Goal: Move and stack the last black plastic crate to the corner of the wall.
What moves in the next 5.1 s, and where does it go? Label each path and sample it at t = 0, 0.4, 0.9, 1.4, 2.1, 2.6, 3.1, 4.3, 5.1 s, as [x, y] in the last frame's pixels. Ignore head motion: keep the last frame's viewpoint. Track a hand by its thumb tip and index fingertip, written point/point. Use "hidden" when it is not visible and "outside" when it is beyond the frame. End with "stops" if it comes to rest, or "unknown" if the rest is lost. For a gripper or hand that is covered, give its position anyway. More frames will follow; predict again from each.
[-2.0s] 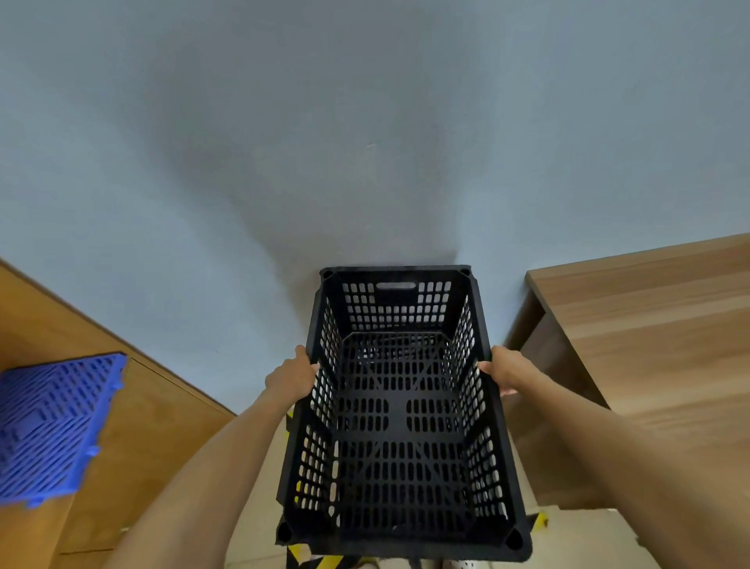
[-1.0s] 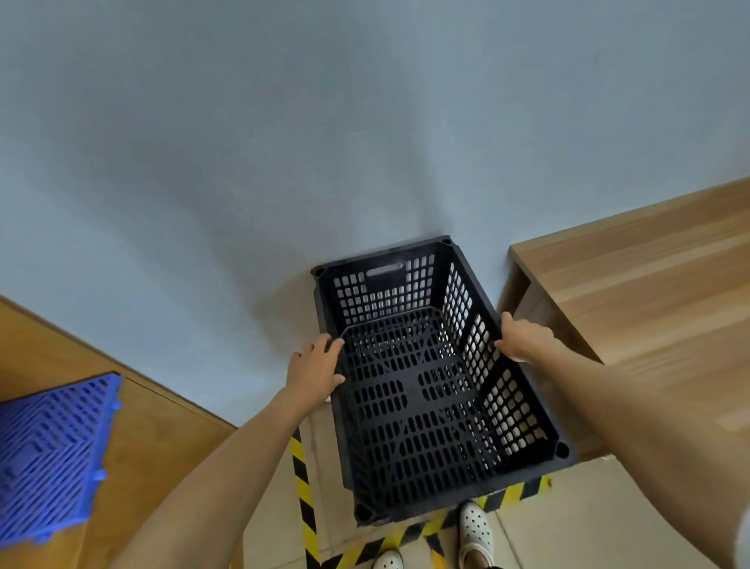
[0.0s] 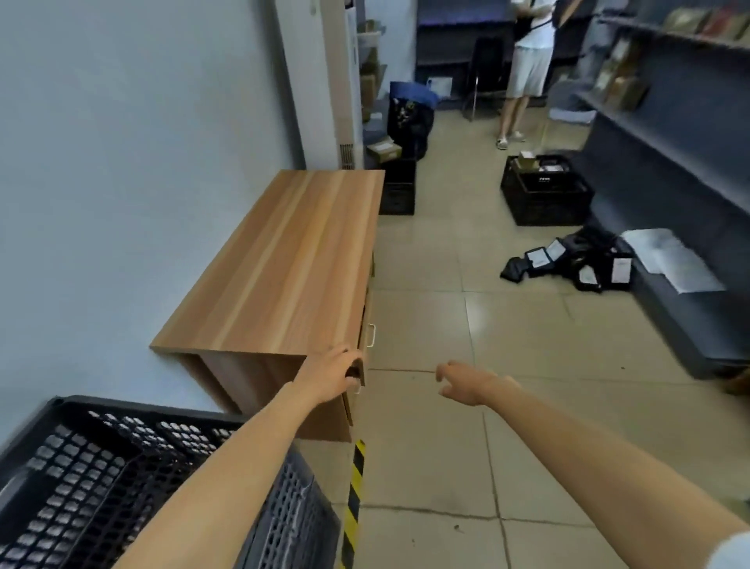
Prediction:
left hand: [356, 379]/[362, 358] [515, 368]/[520, 348] [701, 389]/[710, 383] outside outside outside outside outside outside
right hand: [441, 387]/[439, 377] [651, 423]/[645, 420] outside outside outside outside outside outside outside

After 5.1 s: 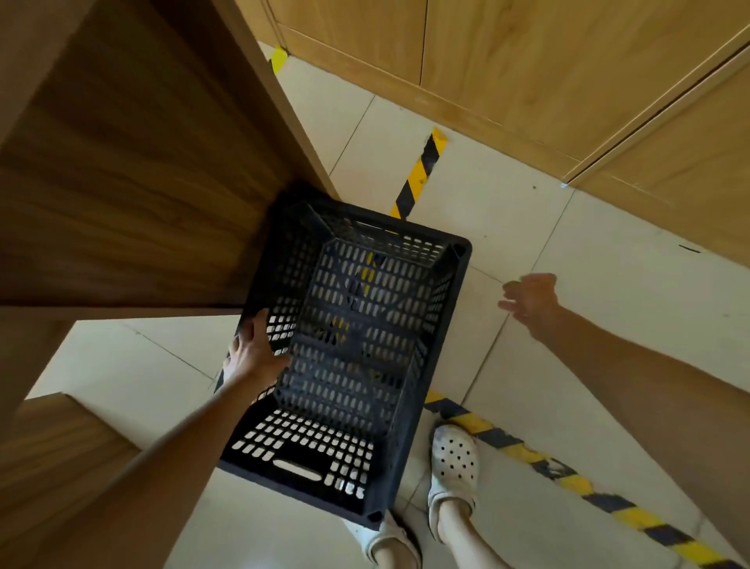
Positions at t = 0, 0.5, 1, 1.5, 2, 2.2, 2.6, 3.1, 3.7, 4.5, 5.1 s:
black plastic crate: [349, 352] [347, 349] [371, 369] [480, 386] outside outside hidden hidden hidden hidden hidden
left hand: [290, 356]/[262, 309] [274, 358]/[241, 318] [292, 357]/[269, 349] [372, 339]/[348, 326] unknown
right hand: [507, 289]/[524, 281] [419, 377]/[430, 372] [467, 384]/[475, 391] [676, 373]/[668, 391] unknown

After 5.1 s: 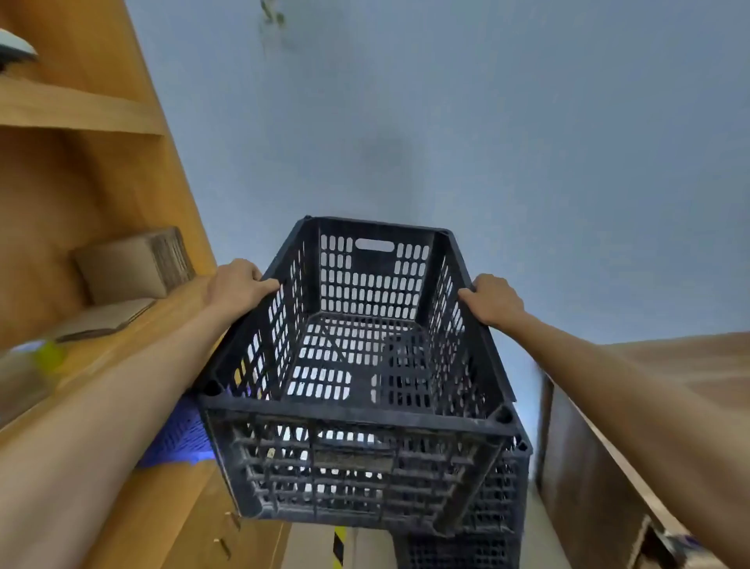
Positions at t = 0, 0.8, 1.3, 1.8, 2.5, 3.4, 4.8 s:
black plastic crate: [498, 487] [498, 487] [498, 487] [498, 487] [498, 487] [498, 487] [529, 408]
black plastic crate: [363, 370] [425, 331] [424, 345] [441, 340] [454, 341] [454, 342] [473, 318]
black plastic crate: [463, 551] [463, 551] [463, 551] [463, 551] [463, 551] [463, 551] [515, 497]
left hand: [278, 281]/[261, 295] [361, 294]/[352, 286] [364, 293]/[354, 292] [374, 296]/[364, 299] [378, 317]/[368, 306] [387, 310]/[373, 296] [520, 294]/[500, 289]
right hand: [463, 292]/[477, 305] [489, 280]/[498, 284] [488, 281]/[498, 285] [493, 277]/[502, 281] [497, 278]/[503, 282] [498, 280]/[504, 286] [501, 272]/[503, 281]

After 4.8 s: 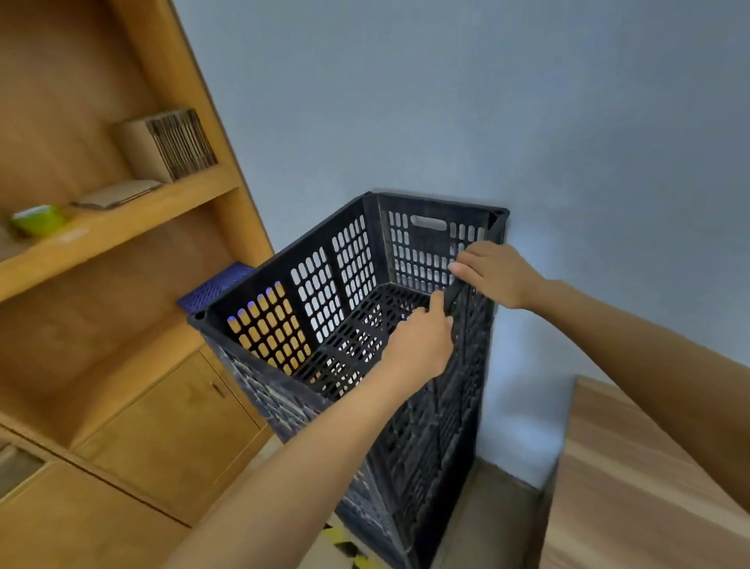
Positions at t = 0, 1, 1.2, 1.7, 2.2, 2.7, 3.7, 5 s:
black plastic crate: [428, 458] [419, 455] [425, 453] [435, 446] [434, 446] [423, 461] [402, 484] [382, 486]
black plastic crate: [357, 323] [368, 333] [373, 330] [400, 332] [409, 334] [400, 346] [362, 372] [312, 365]
black plastic crate: [434, 510] [427, 514] [436, 513] [458, 500] [460, 502] [450, 522] [401, 559] [396, 541]
black plastic crate: [434, 546] outside outside [502, 560] [521, 567] outside outside hidden
left hand: [448, 316]/[437, 293] [447, 311]/[436, 299] [445, 312]/[435, 294] [441, 314]/[430, 292] [430, 325]/[421, 297] [402, 350]/[401, 318] [301, 383]/[321, 349] [279, 364]/[305, 351]
right hand: [454, 265]/[468, 279] [458, 288]/[466, 273] [457, 288]/[467, 275] [455, 290]/[462, 260] [446, 300]/[455, 261] [429, 328]/[447, 279] [384, 361]/[414, 336] [347, 356]/[392, 328]

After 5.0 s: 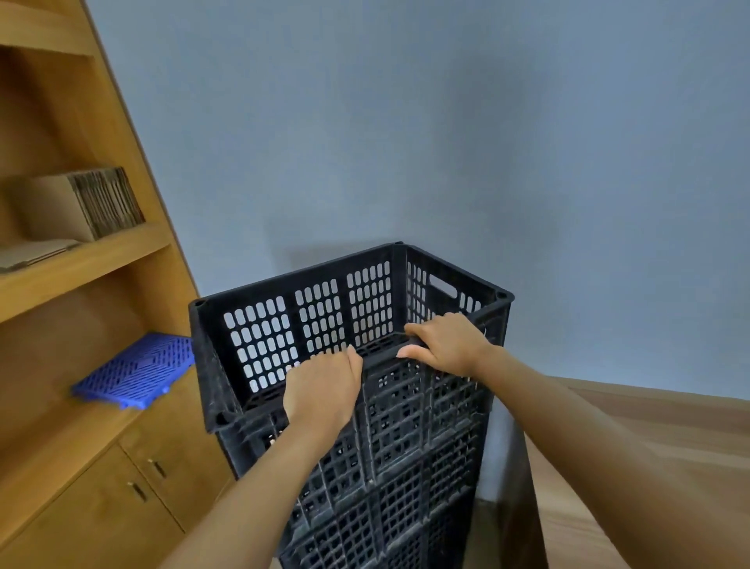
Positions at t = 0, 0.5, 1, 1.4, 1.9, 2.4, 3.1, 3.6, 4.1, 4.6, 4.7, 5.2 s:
black plastic crate: [393, 510] [338, 494] [304, 484] [257, 475] [255, 451] [267, 425] [311, 421] [300, 450] [250, 505] [275, 463] [285, 448] [304, 414]
black plastic crate: [352, 370] [317, 355] [295, 346] [263, 342] [279, 329] [291, 313] [326, 306] [313, 325] [269, 368] [293, 336] [304, 327] [321, 302]
black plastic crate: [428, 551] [352, 545] [310, 536] [246, 527] [239, 495] [253, 461] [302, 459] [287, 493] [233, 551] [259, 507] [270, 489] [293, 449]
black plastic crate: hidden hidden hidden [237, 561] [226, 522] [243, 486] [296, 482] [280, 521] outside [248, 535] [259, 516] [286, 471]
left hand: [320, 374]/[341, 359] [274, 343]/[256, 374] [251, 326]/[228, 363] [226, 321]/[201, 352] [246, 301]/[229, 324] [250, 280]/[235, 304] [287, 281]/[270, 310] [271, 304]/[251, 336] [230, 357]/[206, 393] [256, 318]/[236, 351] [267, 306]/[248, 337] [286, 276]/[268, 302]
right hand: [395, 346]/[408, 329] [317, 353]/[354, 340] [285, 345]/[320, 325] [259, 343]/[305, 343] [260, 330]/[305, 341] [270, 318]/[305, 310] [316, 313]/[351, 308] [303, 339]/[344, 337] [267, 401]/[316, 400] [290, 356]/[332, 357] [300, 341]/[340, 340] [315, 308]/[349, 304]

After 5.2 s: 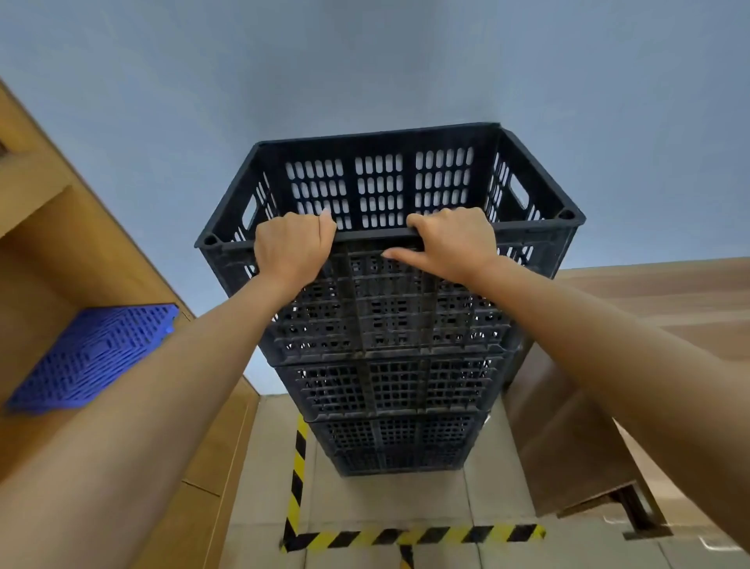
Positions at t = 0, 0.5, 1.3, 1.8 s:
black plastic crate: [393, 387] [389, 418] [367, 429] [371, 416]
black plastic crate: [387, 241] [383, 266] [369, 276] [376, 258]
black plastic crate: [396, 432] [390, 465] [360, 479] [366, 475]
black plastic crate: [400, 460] [391, 493] [357, 512] [362, 514]
left hand: [322, 211]/[308, 255] [316, 245]/[299, 292] [315, 259]/[298, 298] [324, 240]/[314, 257]
right hand: [384, 253]/[421, 237] [384, 288]/[427, 273] [381, 295]/[430, 285] [386, 269]/[412, 249]

